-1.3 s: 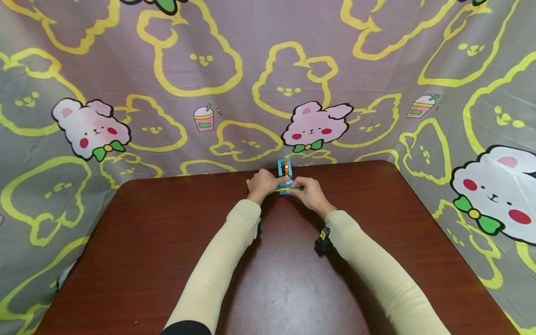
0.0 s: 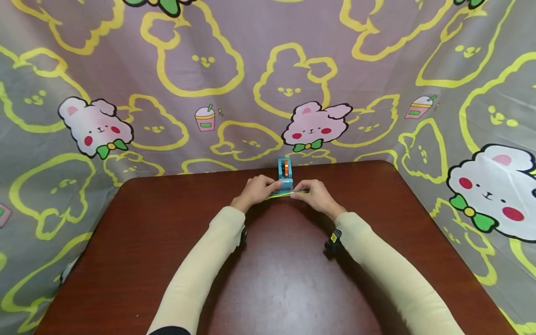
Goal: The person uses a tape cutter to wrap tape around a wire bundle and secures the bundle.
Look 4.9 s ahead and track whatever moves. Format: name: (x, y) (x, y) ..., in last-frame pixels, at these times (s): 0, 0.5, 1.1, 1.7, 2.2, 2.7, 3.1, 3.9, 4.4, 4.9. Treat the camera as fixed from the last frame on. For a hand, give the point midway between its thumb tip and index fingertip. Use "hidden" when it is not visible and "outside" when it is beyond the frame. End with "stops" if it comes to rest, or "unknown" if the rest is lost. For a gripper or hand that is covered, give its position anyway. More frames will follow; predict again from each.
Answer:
left hand: (280, 187) (279, 201) (276, 198) (275, 198) (275, 201) (272, 203) (270, 206) (259, 195) (258, 198) (258, 204)
right hand: (291, 195) (291, 196) (288, 195) (285, 200) (288, 205) (296, 202) (301, 199) (303, 191) (301, 195) (302, 198)

